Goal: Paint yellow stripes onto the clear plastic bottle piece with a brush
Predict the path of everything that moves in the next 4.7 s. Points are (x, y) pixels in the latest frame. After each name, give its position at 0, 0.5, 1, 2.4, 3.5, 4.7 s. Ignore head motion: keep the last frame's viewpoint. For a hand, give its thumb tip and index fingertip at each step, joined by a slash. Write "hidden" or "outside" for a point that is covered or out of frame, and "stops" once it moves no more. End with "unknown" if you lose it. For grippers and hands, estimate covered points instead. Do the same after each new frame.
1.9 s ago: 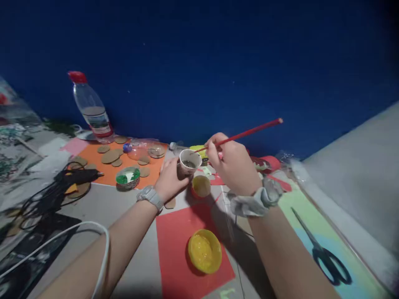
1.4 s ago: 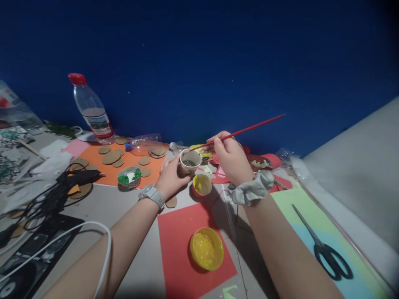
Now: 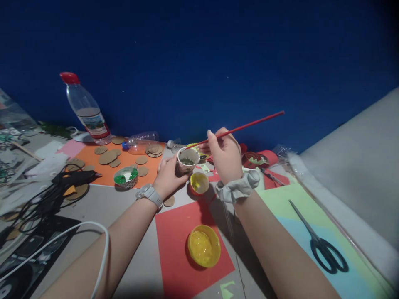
long red paintbrush: (234, 130) (233, 133) (237, 129) (268, 117) (274, 110) (288, 104)
left hand: (190, 175)/(184, 151) (191, 174)/(185, 152) (188, 176)/(184, 153) (173, 168)/(172, 148) (187, 155)/(187, 156) (188, 150)/(188, 154)
right hand: (210, 131)/(212, 143) (210, 131)/(215, 140) (214, 132)/(215, 139) (247, 105)/(246, 123) (234, 123)/(227, 136) (233, 123)/(225, 134)

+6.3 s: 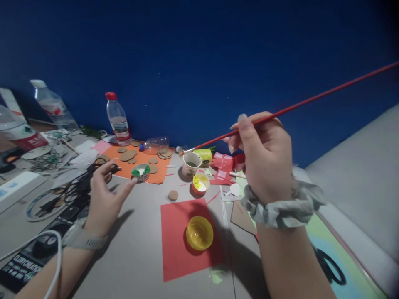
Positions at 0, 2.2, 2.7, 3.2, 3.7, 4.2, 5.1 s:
long red paintbrush: (284, 111) (167, 152) (168, 149) (212, 158) (273, 203) (297, 225) (287, 222)
right hand: (242, 116)/(236, 129) (151, 153)/(156, 160) (153, 149)/(158, 157) (205, 151)/(197, 159) (261, 191)/(248, 190) (279, 205)/(263, 201) (274, 204)/(263, 194)

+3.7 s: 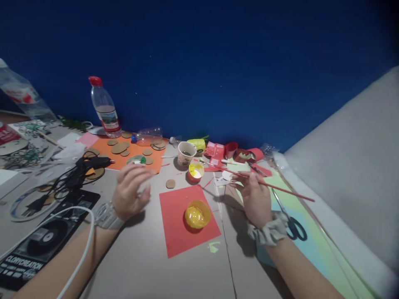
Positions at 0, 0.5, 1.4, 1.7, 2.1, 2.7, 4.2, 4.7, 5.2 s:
long red paintbrush: (262, 183) (280, 198) (273, 197) (274, 207) (274, 209) (273, 207) stops
yellow painted plastic bowl: (198, 215) (198, 215) (198, 215) (198, 214) (197, 211) (198, 214) (192, 207) (196, 208) (208, 208)
red square paper sheet: (188, 218) (188, 218) (188, 218) (190, 217) (190, 218) (189, 217) (186, 210) (189, 212) (201, 212)
small cardboard disc: (170, 184) (170, 184) (170, 184) (170, 184) (170, 184) (170, 184) (174, 182) (176, 181) (180, 182)
left hand: (149, 186)/(155, 173) (195, 269)/(202, 205) (196, 255)/(203, 203) (197, 257)/(204, 205) (197, 252)/(202, 203) (203, 293)/(212, 217) (197, 272)/(208, 212) (203, 280)/(211, 215) unknown
right hand: (252, 173)/(241, 174) (267, 184)/(253, 182) (262, 184)/(253, 176) (256, 185)/(252, 186) (255, 185)/(250, 186) (251, 184)/(247, 186) stops

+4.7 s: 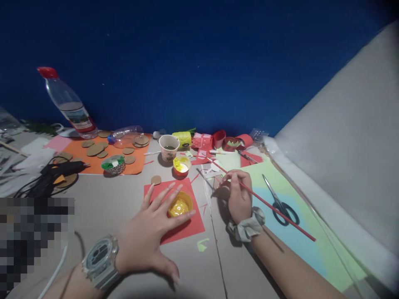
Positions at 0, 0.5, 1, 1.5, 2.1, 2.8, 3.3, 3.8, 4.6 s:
yellow painted plastic bowl: (180, 206) (193, 205) (208, 203) (216, 195) (212, 203) (213, 204) stops
red square paper sheet: (173, 211) (186, 211) (200, 210) (204, 205) (202, 211) (204, 215) stops

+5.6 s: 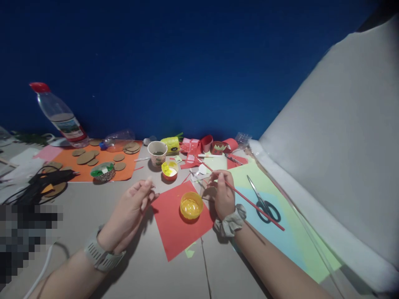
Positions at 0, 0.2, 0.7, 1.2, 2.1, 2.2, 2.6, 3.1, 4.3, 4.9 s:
yellow painted plastic bowl: (191, 206) (191, 206) (191, 206) (144, 209) (134, 187) (133, 186) (134, 182) (135, 177) (135, 171) (136, 167)
red square paper sheet: (183, 217) (183, 217) (183, 217) (134, 224) (124, 202) (123, 200) (123, 195) (124, 189) (125, 180) (126, 177)
small cardboard disc: (148, 185) (148, 185) (148, 185) (141, 183) (134, 171) (135, 170) hidden hidden hidden hidden
left hand: (157, 179)/(154, 191) (156, 179)/(155, 195) (168, 276)/(175, 233) (125, 290)/(131, 246) (126, 250)/(125, 216) (125, 248)/(125, 214) (123, 241)/(124, 208) (127, 233)/(126, 202) (132, 228)/(134, 197) (129, 222)/(132, 193)

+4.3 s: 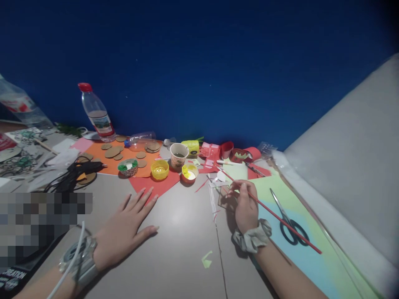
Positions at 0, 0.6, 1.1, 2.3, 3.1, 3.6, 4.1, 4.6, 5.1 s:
long red paintbrush: (264, 206) (264, 207) (263, 205) (371, 170) outside outside (278, 155) (294, 153) (216, 238)
clear plastic bottle piece: (266, 149) (266, 149) (266, 149) (266, 149) (266, 149) (266, 149) (269, 150) (274, 143) (181, 214)
left hand: (153, 225)/(157, 195) (150, 219)/(154, 191) (159, 218)/(158, 191) outside/(241, 275) outside unknown
right hand: (243, 182)/(235, 184) (242, 182)/(235, 184) (242, 182)/(235, 184) (364, 151)/(343, 151) outside (371, 99)/(330, 107) (269, 149)/(271, 144) (280, 150)/(277, 149) (204, 223)/(197, 228)

